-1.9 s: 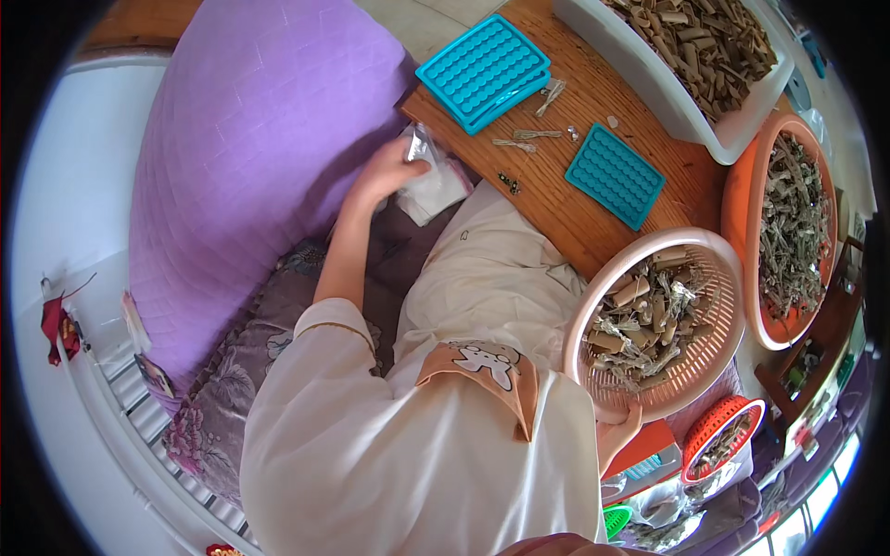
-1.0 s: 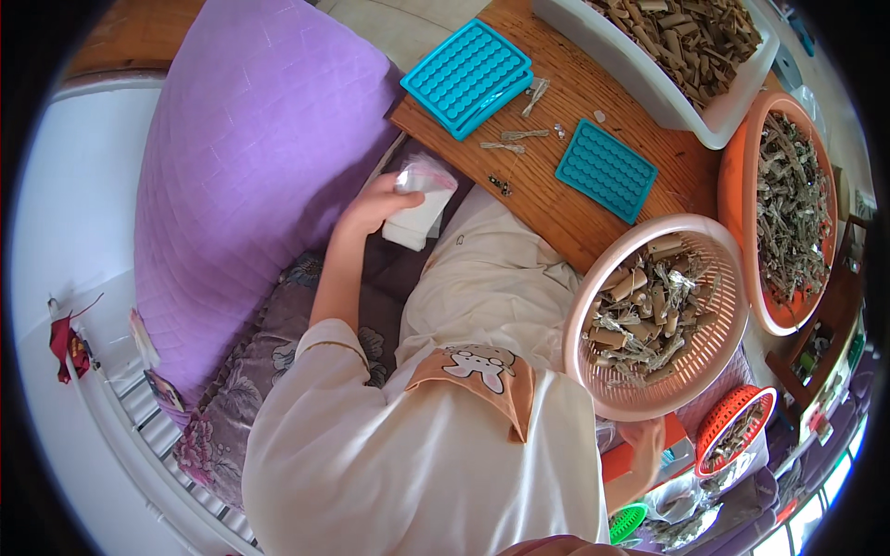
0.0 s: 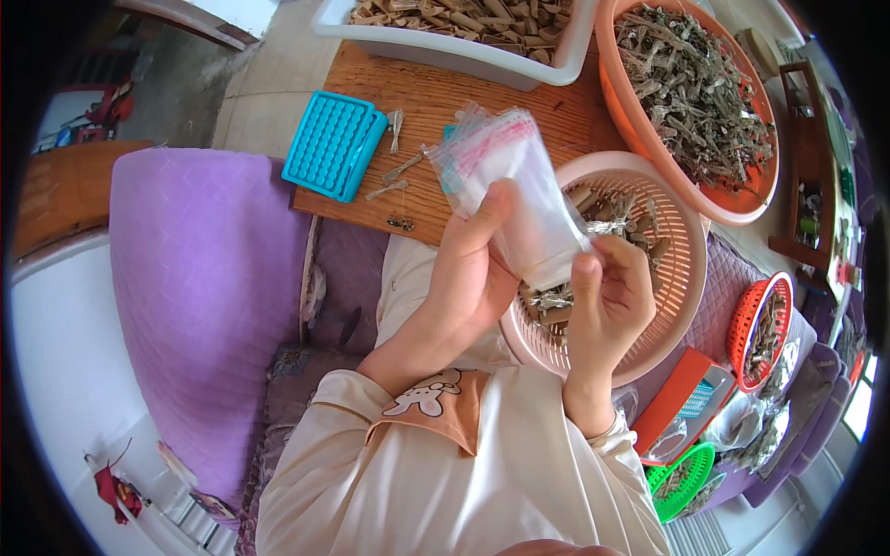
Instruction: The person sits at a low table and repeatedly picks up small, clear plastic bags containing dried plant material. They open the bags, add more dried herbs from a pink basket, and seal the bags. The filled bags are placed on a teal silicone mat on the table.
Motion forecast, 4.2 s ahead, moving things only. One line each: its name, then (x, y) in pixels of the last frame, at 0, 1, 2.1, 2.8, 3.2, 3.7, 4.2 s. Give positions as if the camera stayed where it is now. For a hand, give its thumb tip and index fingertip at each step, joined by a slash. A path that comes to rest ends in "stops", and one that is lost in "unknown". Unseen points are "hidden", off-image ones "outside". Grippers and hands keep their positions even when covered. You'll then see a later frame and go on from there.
stack of clear plastic bags with pink strips: (515, 195) (536, 215) (561, 269) (549, 247) (550, 236) (571, 218) (566, 211)
thin yellow rubber band: (556, 261) (562, 289) hidden (618, 255) (610, 256) (599, 257) (590, 248)
left hand: (489, 185)/(520, 176) (519, 214)/(537, 199) (559, 258)/(576, 234) (545, 227)/(561, 205) (548, 232)/(552, 199) (559, 241)/(526, 162) (550, 232)/(537, 174)
right hand: (571, 256)/(591, 247) (595, 262)/(579, 266) (580, 252)/(584, 247) (625, 245)/(644, 217) (616, 287)/(595, 200) (577, 239)/(574, 227) (575, 231)/(574, 215)

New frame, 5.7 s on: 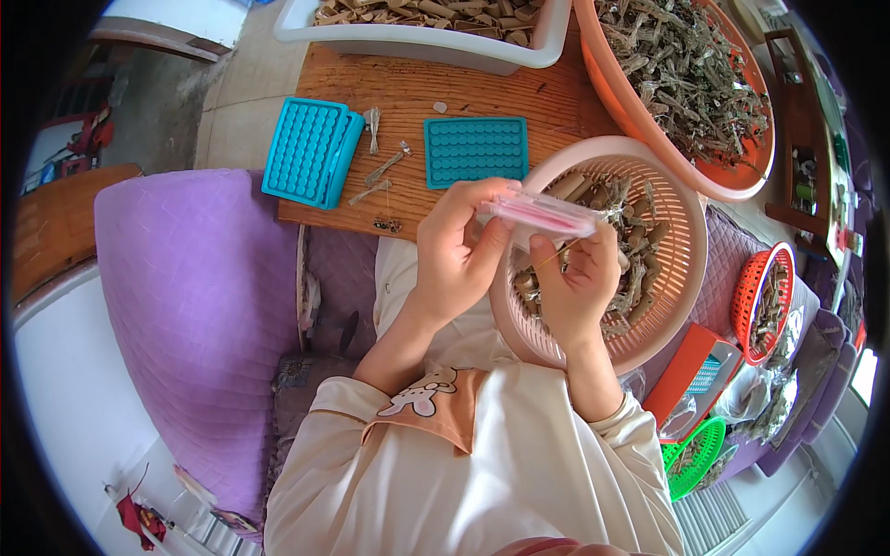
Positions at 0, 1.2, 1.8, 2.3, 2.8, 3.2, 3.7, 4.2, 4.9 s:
stack of clear plastic bags with pink strips: (540, 217) (544, 195) (521, 159) (536, 216) (556, 212) (529, 197) (528, 202) (522, 200) (515, 219)
thin yellow rubber band: (565, 257) (649, 215) (593, 215) (624, 202) (608, 197) (596, 225) (585, 232) stops
left hand: (504, 220)/(508, 190) (510, 188)/(518, 171) (497, 168)/(495, 153) (495, 203)/(500, 191) (495, 205)/(525, 202) (519, 212)/(515, 148) (523, 195)/(497, 141) (515, 204)/(490, 152) (496, 179)/(485, 157)
right hand: (534, 239)/(565, 214) (597, 213)/(656, 152) (564, 215)/(581, 161) (552, 242)/(617, 145) (553, 232)/(593, 151) (575, 217)/(580, 196) (555, 229)/(573, 209) (531, 253)/(579, 201) (526, 257)/(573, 205)

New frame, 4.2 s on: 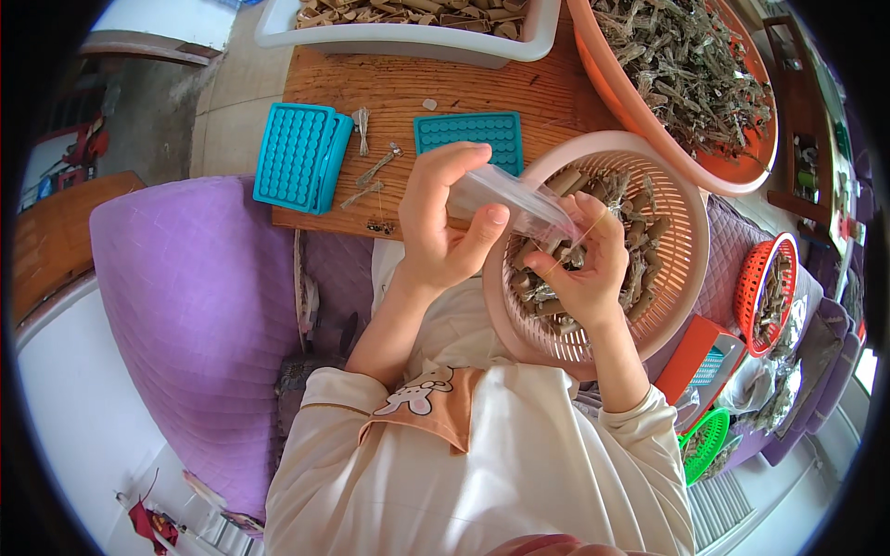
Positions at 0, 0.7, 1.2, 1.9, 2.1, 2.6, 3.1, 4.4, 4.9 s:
stack of clear plastic bags with pink strips: (515, 202) (508, 222) (511, 206) (518, 215) (513, 215) (514, 218) (515, 222) (540, 235) (500, 189)
thin yellow rubber band: (588, 229) (587, 235) (580, 244) (570, 257) (568, 256) (567, 256) (570, 225) hidden (487, 196)
left hand: (506, 208)/(479, 153) (486, 182)/(474, 159) (491, 189)/(466, 137) (521, 230)/(501, 167) (515, 227)/(498, 161) (509, 216)/(484, 179) (510, 225)/(487, 196) (545, 240)/(535, 213) (478, 171)/(446, 147)
right hand: (526, 254)/(574, 200) (521, 259)/(568, 204) (543, 239)/(556, 217) (551, 239)/(560, 226) (548, 239)/(556, 226) (545, 243)/(555, 223) (520, 265)/(559, 184) (543, 252)/(537, 200) (536, 177)/(534, 165)

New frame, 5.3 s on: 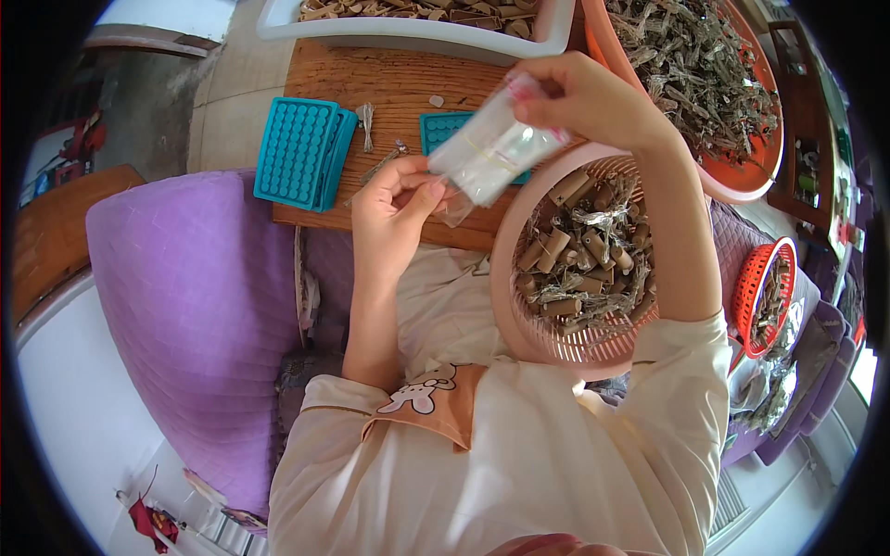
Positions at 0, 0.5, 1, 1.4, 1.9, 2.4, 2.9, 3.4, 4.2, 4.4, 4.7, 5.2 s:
stack of clear plastic bags with pink strips: (496, 142) (470, 123) stops
thin yellow rubber band: (487, 150) (469, 130) stops
small clear plastic bag: (453, 206) (418, 213) (488, 200) (491, 255) (573, 310) (583, 296) (583, 254) (573, 233) (573, 264) (559, 260) (567, 254) (554, 232)
brown cardboard card with metal clip: hidden hidden (562, 241) (596, 272) (654, 281) (590, 256) (568, 239) (678, 241) (584, 260) (558, 258) (554, 262) (547, 245)
left hand: (442, 180)/(432, 163) (397, 226)/(391, 213) (437, 228)/(450, 187) (458, 277)/(474, 219) (516, 318)/(543, 260) (549, 297)/(543, 264) (543, 271)/(540, 246) (531, 259)/(498, 198) (546, 278)/(551, 218) (553, 289)/(557, 222) (554, 282)/(554, 216) (549, 269)/(522, 184)
right hand: (515, 116)/(510, 104) (503, 110)/(500, 88) (576, 257)/(562, 242) (621, 282)/(626, 250) (661, 303)/(673, 269) (595, 295)/(620, 267) (562, 261)/(584, 236) (664, 271)/(698, 258) (600, 279)/(617, 243) (580, 278)/(598, 243) (554, 300)/(569, 258) (554, 268)/(556, 232)

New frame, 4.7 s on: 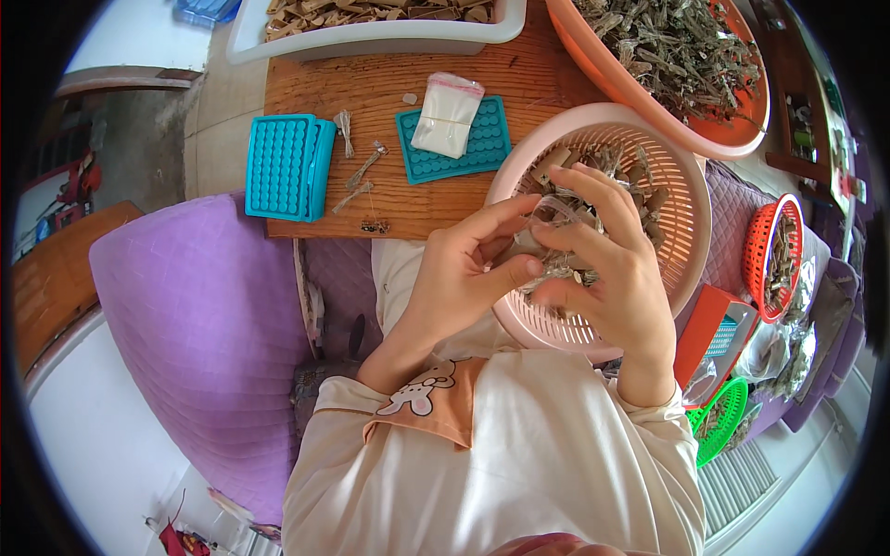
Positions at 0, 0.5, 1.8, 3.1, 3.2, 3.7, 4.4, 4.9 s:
small clear plastic bag: (545, 231) (528, 211) (558, 248) (657, 215) stops
brown cardboard card with metal clip: (537, 242) (527, 225) (552, 254) (656, 224) hidden hidden hidden hidden
small clear plastic bag: hidden hidden hidden hidden hidden (412, 62) (542, 198) (545, 271)
brown cardboard card with metal clip: hidden hidden hidden hidden hidden (624, 229) (599, 266) (615, 253)
left hand: (541, 262)/(533, 194) (529, 249)/(493, 166) (443, 226)/(453, 231) (440, 113)/(418, 106) (443, 107)/(424, 102) (414, 80)/(409, 85) (511, 206)/(521, 183) (520, 252)/(524, 247)
right hand: (542, 280)/(551, 235) (538, 247)/(537, 211) (583, 241)/(564, 218) (657, 215)/(665, 207) (623, 226)/(625, 212) (623, 238)/(627, 217) (565, 274)/(579, 248) (583, 260)/(610, 230)

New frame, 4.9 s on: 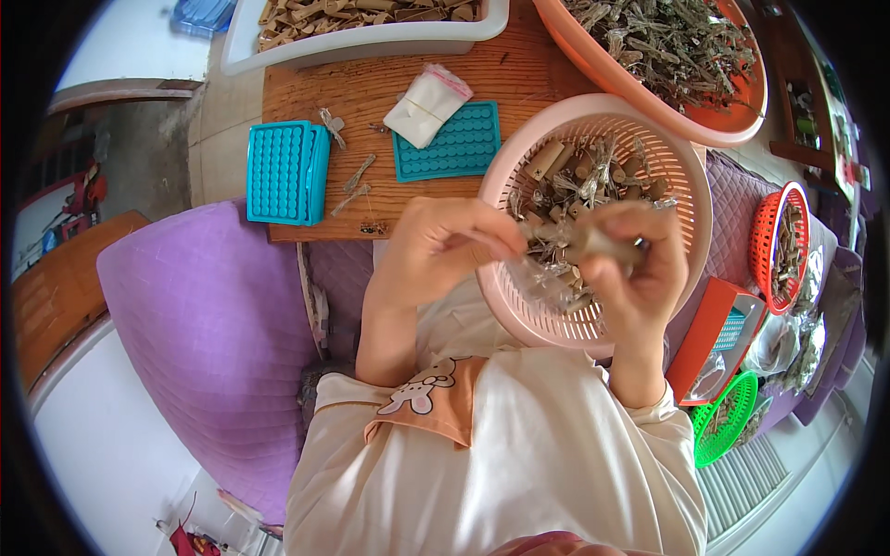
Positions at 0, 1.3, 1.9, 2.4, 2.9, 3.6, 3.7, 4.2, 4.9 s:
small clear plastic bag: (535, 267) (549, 206) (555, 224) (552, 223) (549, 226) (557, 204) (544, 214) (529, 240) (502, 240)
brown cardboard card with metal clip: (606, 246) (618, 235) (600, 206) (556, 227) (547, 233) (542, 223) (539, 228) hidden hidden
left hand: (509, 249)/(513, 244) (529, 253)/(523, 205) (538, 263)/(534, 213) (542, 262)/(528, 212) (536, 255)/(528, 211) (539, 235)/(514, 190) (525, 229)/(506, 194) (511, 215)/(527, 203) (457, 194)/(467, 189)
right hand: (573, 254)/(600, 223) (624, 222)/(655, 161) (611, 216)/(630, 165) (562, 268)/(577, 201) (537, 262)/(544, 234) (561, 212)/(529, 191) (547, 216)/(533, 183) (533, 247)/(527, 221) (519, 262)/(510, 233)

